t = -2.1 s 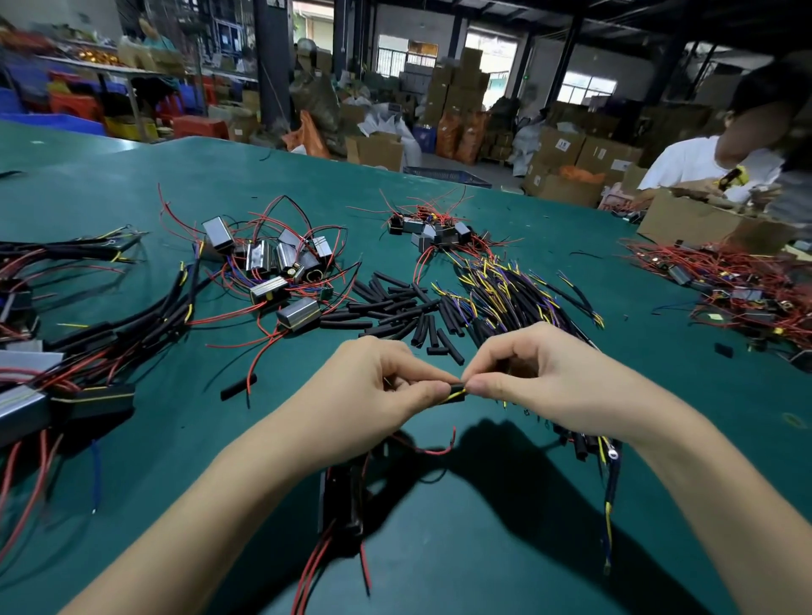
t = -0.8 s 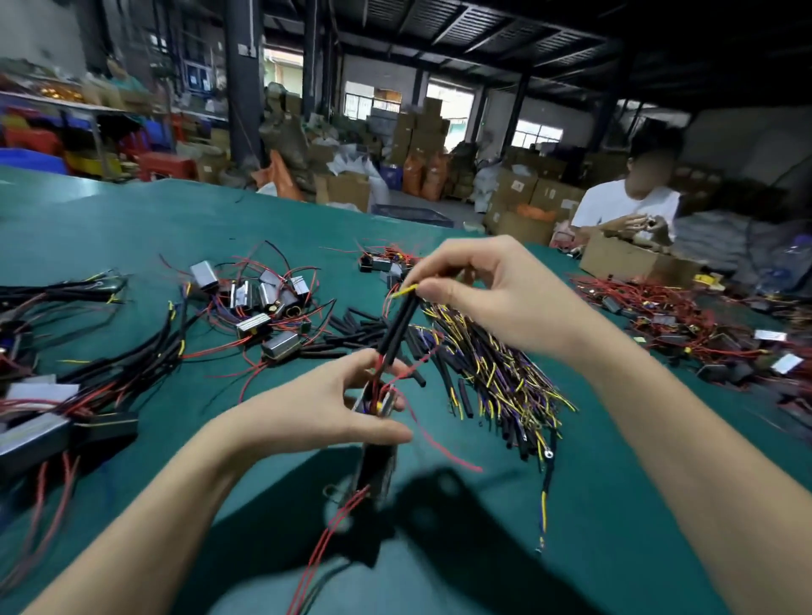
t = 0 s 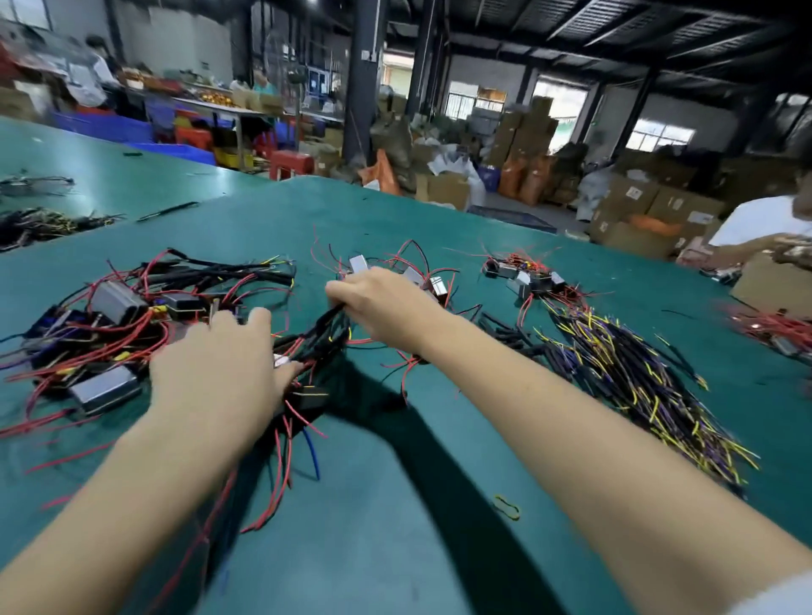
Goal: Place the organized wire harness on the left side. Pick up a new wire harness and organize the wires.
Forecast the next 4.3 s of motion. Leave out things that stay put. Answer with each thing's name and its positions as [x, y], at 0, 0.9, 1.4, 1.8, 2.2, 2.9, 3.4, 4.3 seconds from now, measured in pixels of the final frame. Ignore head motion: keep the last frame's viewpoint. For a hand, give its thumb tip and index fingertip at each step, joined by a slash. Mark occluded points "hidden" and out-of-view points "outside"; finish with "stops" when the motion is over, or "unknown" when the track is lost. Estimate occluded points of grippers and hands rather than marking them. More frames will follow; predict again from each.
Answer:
wire harness with metal modules and black sleeved leads: [273, 396] [245, 411] stops
wire harness with two gray modules and red wires: [427, 337] [427, 337] [428, 321] [516, 257] [531, 443] [508, 455] [484, 404] [524, 447]
left hand: [303, 353]/[257, 330] [458, 376]/[442, 345] [450, 357]/[475, 356] [417, 336]/[444, 325] [485, 320]/[505, 341] [504, 363]/[514, 359] [449, 329]/[461, 327] [543, 379]/[537, 355]
right hand: [353, 294]/[336, 292] [514, 275]/[505, 262] [470, 315]/[467, 317] [573, 201]/[569, 206] [519, 339]/[522, 343] [505, 354]/[506, 363] [534, 351]/[535, 349] [576, 378]/[572, 387]

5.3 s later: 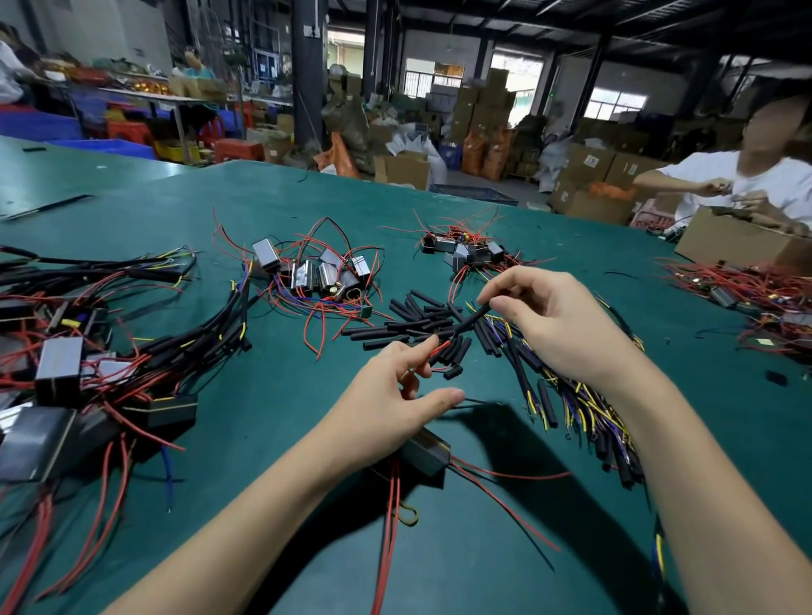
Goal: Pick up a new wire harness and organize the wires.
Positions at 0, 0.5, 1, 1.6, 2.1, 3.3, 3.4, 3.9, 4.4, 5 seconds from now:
wire harness with two gray modules and red wires: [416, 451] [416, 452] [408, 447] [419, 431] [417, 422] [397, 427] [397, 427] [405, 432] [408, 433] [384, 416]
short black sleeve tube: [472, 318] [452, 339] [448, 346] [453, 333] [448, 348] [412, 377] [410, 379] [405, 392] [411, 384] [380, 348]
left hand: [461, 383]/[449, 319] [456, 382]/[444, 324] [419, 374]/[421, 381] [434, 364]/[420, 355] [425, 368]/[423, 382] [427, 340]/[435, 329] [425, 342]/[430, 341] [433, 359]/[433, 364] [448, 359]/[436, 391] [406, 334]/[407, 348]
right hand: [488, 299]/[478, 308] [458, 334]/[450, 335] [460, 336]/[459, 343] [455, 334]/[444, 335] [440, 345]/[439, 348] [434, 316]/[428, 325] [431, 316]/[422, 324] [532, 269]/[508, 277] [477, 357]/[454, 342] [492, 303]/[492, 297]

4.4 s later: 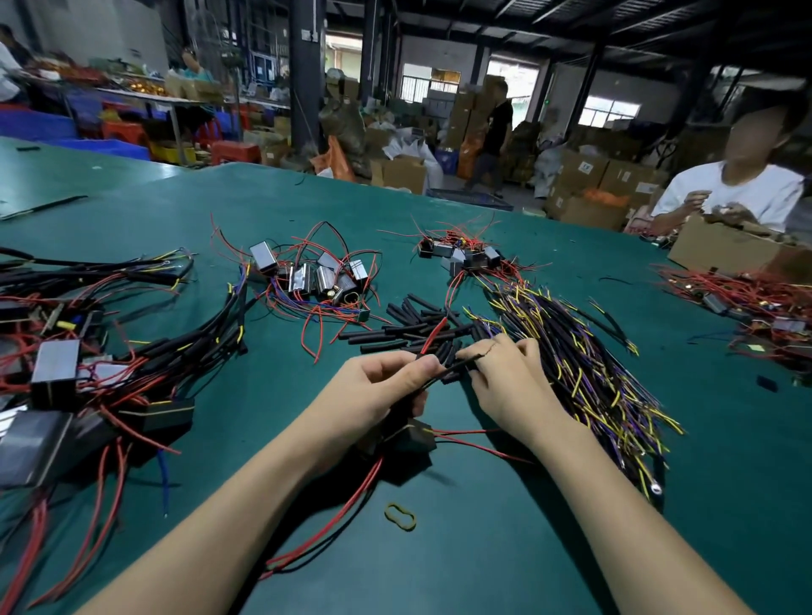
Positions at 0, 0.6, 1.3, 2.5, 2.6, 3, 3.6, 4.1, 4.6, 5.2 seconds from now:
wire harness with two gray modules and red wires: [405, 436] [381, 420] [381, 422] [400, 416] [401, 418] [392, 411] [394, 419] [387, 439] stops
short black sleeve tube: [409, 387] [378, 351] [381, 354] [393, 350] [395, 354] [381, 351] [392, 355] [383, 367] [386, 372] [385, 389]
short black sleeve tube: hidden [482, 316] [483, 321] [444, 343] [445, 344] [431, 355] [428, 356] [407, 382] stops
left hand: [445, 362]/[433, 395] [403, 338]/[404, 352] [411, 342]/[403, 366] [420, 365]/[414, 360] [418, 379]/[417, 364] [403, 366]/[381, 352] [411, 369]/[418, 360] [421, 364]/[421, 366] [409, 345]/[420, 350] [401, 344]/[422, 344]
right hand: [474, 361]/[451, 346] [489, 307]/[488, 302] [490, 314]/[489, 310] [442, 334]/[438, 337] [443, 337]/[441, 339] [416, 353]/[412, 358] [441, 338]/[422, 340] [423, 343]/[404, 355] [508, 360]/[522, 376] [526, 331]/[519, 346]

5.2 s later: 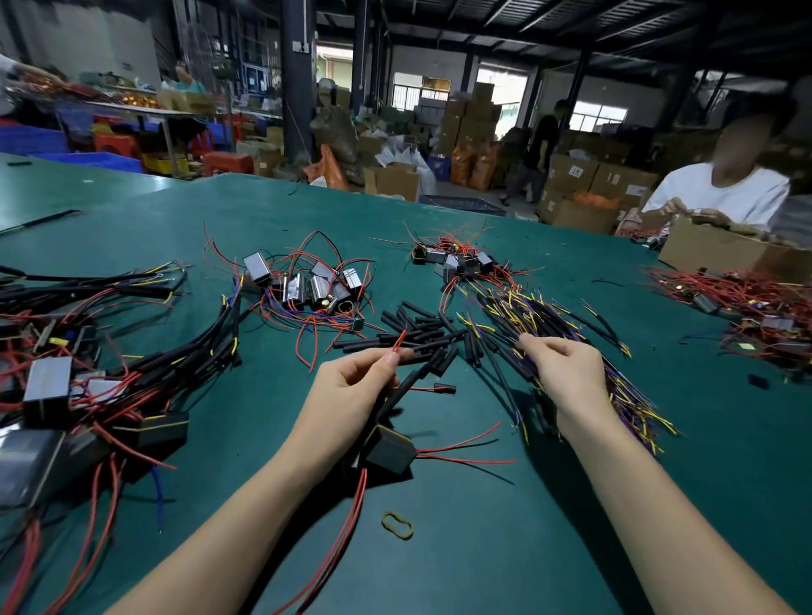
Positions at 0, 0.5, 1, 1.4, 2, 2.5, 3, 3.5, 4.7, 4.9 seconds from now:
wire harness with two gray modules and red wires: [384, 450] [384, 453] [382, 454] [382, 464] [384, 463] [385, 464] [380, 465] [381, 470] [376, 456] [371, 454]
short black sleeve tube: [381, 398] [380, 403] [373, 409] [391, 419] [397, 406] [394, 406] [391, 411] [392, 413] hidden hidden
short black sleeve tube: [401, 389] [405, 389] [390, 395] [410, 405] [417, 401] [414, 400] [411, 405] [410, 410] hidden hidden
black cable with yellow and purple wires: [539, 361] [522, 297] [502, 311] [504, 314] [496, 320] [462, 338] [445, 346] [441, 347] [466, 354] [462, 353]
left hand: [396, 353]/[416, 352] [401, 356]/[408, 362] [410, 355]/[416, 348] [434, 370]/[443, 383] [414, 350]/[435, 356] [412, 350]/[437, 353] [416, 347]/[444, 349] [418, 348]/[439, 356] [426, 351]/[425, 359] [419, 348]/[423, 358]
right hand: [520, 336]/[514, 351] [509, 325]/[506, 336] [479, 316]/[479, 314] [475, 319]/[476, 313] [455, 328]/[454, 335] [422, 347]/[415, 341] [429, 342]/[425, 330] [431, 337]/[425, 340] [429, 349]/[426, 360] [426, 344]/[420, 353]

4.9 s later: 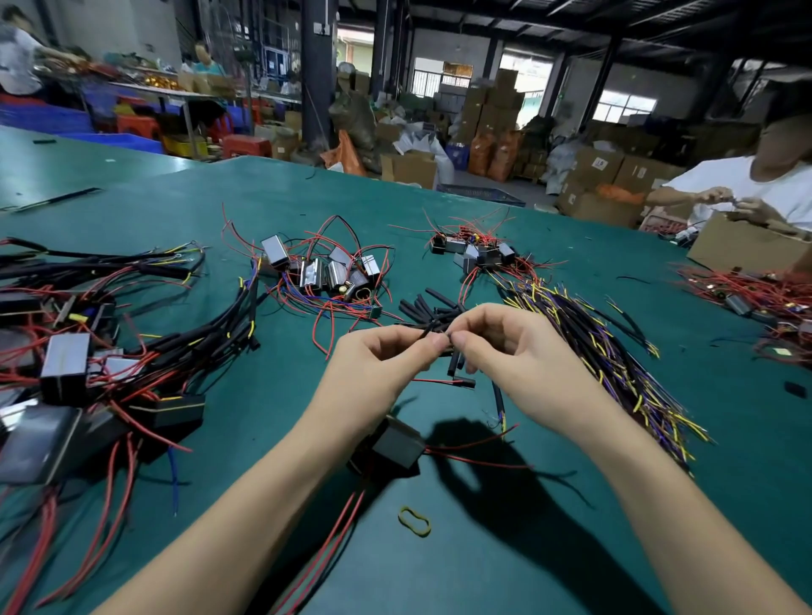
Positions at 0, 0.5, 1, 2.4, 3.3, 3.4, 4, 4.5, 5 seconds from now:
wire harness with two gray modules and red wires: [390, 445] [388, 449] [391, 458] [377, 467] [375, 465] [378, 468] [354, 468] [374, 480] [341, 478]
black cable with yellow and purple wires: [488, 345] [478, 376] [479, 363] [495, 351] [490, 359] [492, 359] [485, 371] [494, 371] [477, 374]
left hand: [443, 338]/[447, 348] [439, 345]/[438, 361] [419, 331]/[430, 325] [447, 359]/[448, 357] [438, 355]/[440, 358] [442, 358]/[445, 361] [436, 366]/[437, 370] [447, 373]/[443, 378] [435, 370]/[431, 386]
right hand: [450, 335]/[445, 343] [449, 337]/[443, 339] [448, 346]/[443, 355] [456, 354]/[453, 359] [449, 354]/[451, 361] [447, 358]/[450, 362] [441, 363]/[443, 376] [452, 373]/[452, 378] [444, 368]/[447, 375]

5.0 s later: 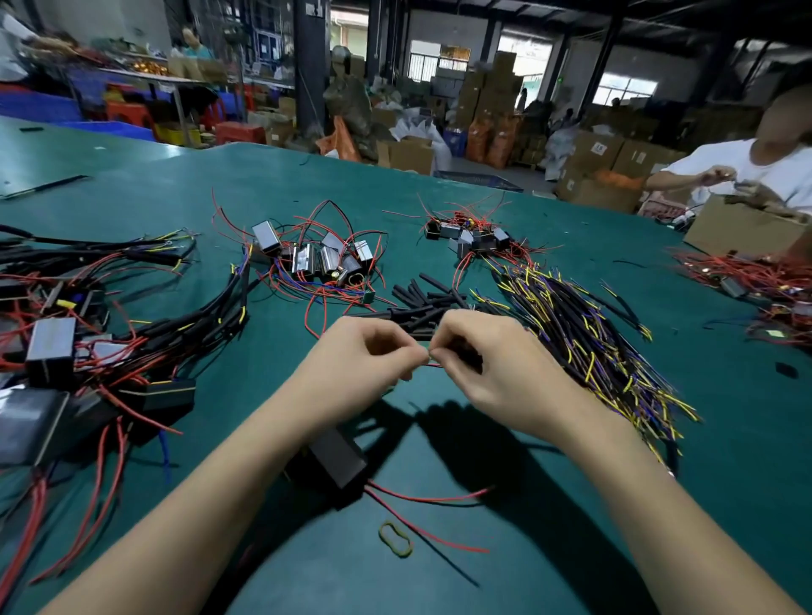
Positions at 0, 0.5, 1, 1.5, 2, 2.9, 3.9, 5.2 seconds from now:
wire harness with two gray modules and red wires: [331, 458] [345, 464] [328, 469] [350, 460] [344, 477] [339, 457] [345, 463] [353, 486]
short black sleeve tube: hidden hidden [359, 408] hidden hidden hidden [372, 403] [385, 418]
short black sleeve tube: hidden hidden [372, 405] hidden hidden hidden [384, 403] [396, 413]
black cable with yellow and purple wires: [467, 355] [495, 377] [486, 356] [477, 335] [477, 337] [478, 342] [481, 350] [508, 369]
left hand: [425, 352]/[420, 368] [431, 352]/[418, 361] [425, 349]/[426, 366] [433, 337]/[439, 345] [428, 347]/[426, 364] [420, 320]/[414, 344] [427, 326]/[438, 327] [431, 330]/[432, 346]
right hand: [434, 350]/[437, 356] [440, 357]/[440, 361] [439, 341]/[437, 345] [443, 334]/[440, 339] [446, 333]/[445, 343] [439, 338]/[437, 344] [452, 345]/[445, 345] [456, 344]/[457, 354]

